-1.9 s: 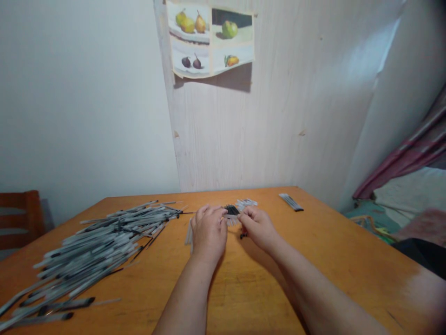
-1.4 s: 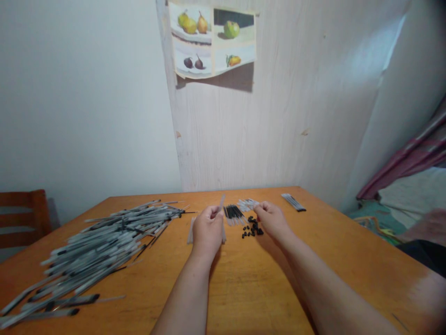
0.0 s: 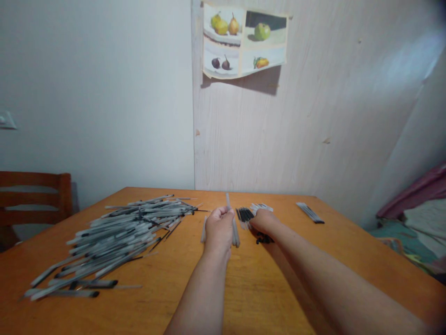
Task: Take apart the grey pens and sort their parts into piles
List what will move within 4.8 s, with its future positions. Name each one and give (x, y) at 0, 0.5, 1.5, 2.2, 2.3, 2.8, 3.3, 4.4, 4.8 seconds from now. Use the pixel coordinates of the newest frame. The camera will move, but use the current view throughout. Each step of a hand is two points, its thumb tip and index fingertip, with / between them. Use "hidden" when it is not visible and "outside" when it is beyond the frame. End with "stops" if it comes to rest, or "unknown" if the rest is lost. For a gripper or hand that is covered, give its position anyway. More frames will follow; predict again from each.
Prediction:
translucent grey pen barrel: (230, 213) (229, 212) (229, 212) (236, 217) (237, 217) (255, 226) (268, 236) (269, 243) (273, 244)
thin black ink refill: hidden hidden hidden (271, 210) (273, 209) (287, 215) (299, 212) (292, 221) (285, 226)
left hand: (235, 210)/(233, 208) (235, 211)/(233, 208) (234, 210)/(233, 208) (243, 212)/(241, 214) (245, 212)/(243, 215) (264, 224)/(261, 226) (278, 242)/(273, 247) (276, 250)/(275, 253) (280, 248)/(277, 250)

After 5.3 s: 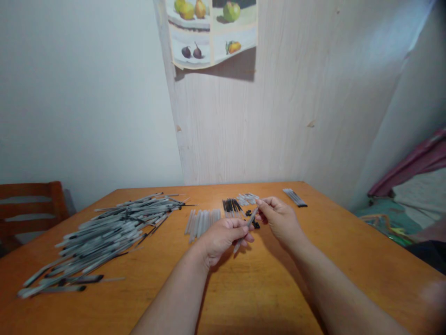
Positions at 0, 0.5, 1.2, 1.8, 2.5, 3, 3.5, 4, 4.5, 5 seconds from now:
translucent grey pen barrel: (245, 230) (244, 229) (242, 227) (230, 218) (231, 220) (233, 221) (241, 227) (249, 228) stops
small black pen end plug: hidden hidden hidden hidden (261, 226) (262, 220) (265, 211) (262, 210) stops
left hand: (252, 230)/(253, 232) (251, 227)/(252, 230) (249, 226)/(250, 225) (235, 215)/(238, 213) (236, 216)/(239, 215) (239, 218)/(241, 215) (249, 225)/(249, 223) (254, 232)/(255, 233) stops
right hand: (257, 200)/(258, 208) (256, 203)/(254, 215) (258, 206)/(252, 217) (265, 224)/(262, 225) (265, 233)/(262, 231) (267, 232)/(266, 231) (264, 208)/(265, 208) (265, 209)/(263, 207) (262, 211)/(260, 209) (262, 212)/(259, 209)

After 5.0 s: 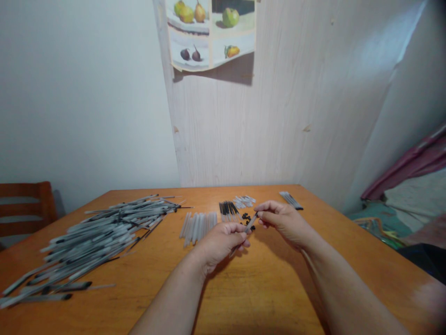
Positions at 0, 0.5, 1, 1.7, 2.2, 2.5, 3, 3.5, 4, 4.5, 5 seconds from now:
right hand: (258, 215)/(256, 213) (258, 215)/(256, 213) (258, 215)/(256, 215) (257, 215)/(258, 218) (257, 214)/(261, 221) (255, 212)/(264, 222) (259, 206)/(267, 224) (258, 212)/(261, 221) (255, 213)/(267, 226) (262, 204)/(261, 218) (257, 212)/(263, 221)

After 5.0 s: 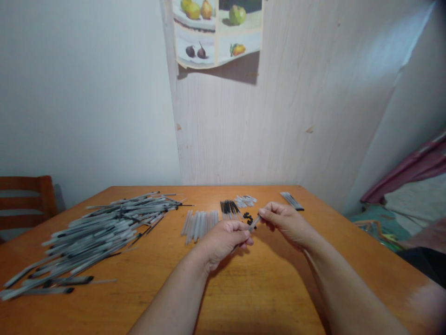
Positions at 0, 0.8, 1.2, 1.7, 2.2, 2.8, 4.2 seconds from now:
translucent grey pen barrel: (248, 231) (249, 231) (248, 231) (249, 231) (247, 231) (247, 233) (221, 217)
small black pen end plug: (260, 216) (263, 215) (260, 216) (261, 216) (260, 212) (259, 214) (220, 193)
left hand: (253, 235)/(254, 237) (253, 236)/(254, 239) (254, 233)/(254, 236) (253, 234)/(254, 238) (253, 229)/(254, 235) (253, 235)/(253, 237) (225, 210)/(226, 210)
right hand: (260, 211)/(265, 221) (265, 203)/(266, 219) (261, 212)/(262, 218) (261, 209)/(265, 220) (262, 210)/(260, 214) (260, 211)/(265, 220) (266, 209)/(270, 217)

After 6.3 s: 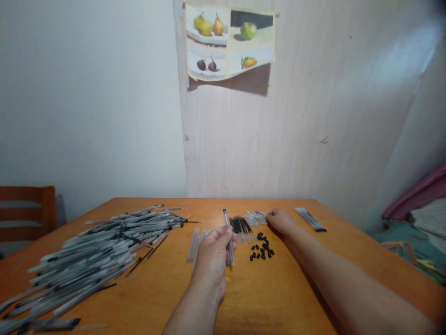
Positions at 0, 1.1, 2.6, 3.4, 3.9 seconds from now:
translucent grey pen barrel: (229, 238) (229, 238) (202, 220) (208, 222) (208, 222)
small black pen end plug: (225, 210) (225, 211) (180, 211) (185, 212) (186, 212)
clear pen cap: hidden (271, 222) (236, 234) stops
left hand: (234, 229)/(234, 231) (232, 230)/(233, 230) (206, 213)/(202, 217) (210, 214)/(208, 219) (211, 214)/(208, 219)
right hand: (270, 220)/(269, 222) (274, 225)/(274, 227) (237, 235)/(238, 238) (233, 237)/(233, 239) (234, 237)/(233, 240)

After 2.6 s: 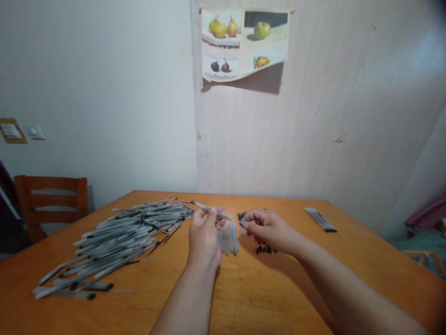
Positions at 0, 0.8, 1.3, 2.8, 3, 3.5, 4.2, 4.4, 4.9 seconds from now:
translucent grey pen barrel: (213, 211) (218, 213) (218, 213) (222, 214) (221, 214) (224, 215) (238, 218) (245, 219) (258, 200)
small black pen end plug: (194, 202) (198, 203) (199, 203) (202, 205) (202, 205) (203, 201) hidden hidden hidden
left hand: (216, 205)/(213, 209) (220, 206)/(217, 211) (221, 206)/(218, 211) (225, 209)/(225, 213) (225, 209)/(225, 213) (225, 209)/(223, 209) (240, 224)/(244, 216) (238, 225)/(244, 217) (236, 223)/(235, 208)
right hand: (244, 226)/(245, 230) (240, 228)/(241, 230) (241, 228)/(241, 231) (243, 225)/(244, 231) (242, 225)/(244, 231) (245, 217)/(245, 227) (255, 207)/(255, 215) (257, 216)/(264, 227) (270, 206)/(275, 213)

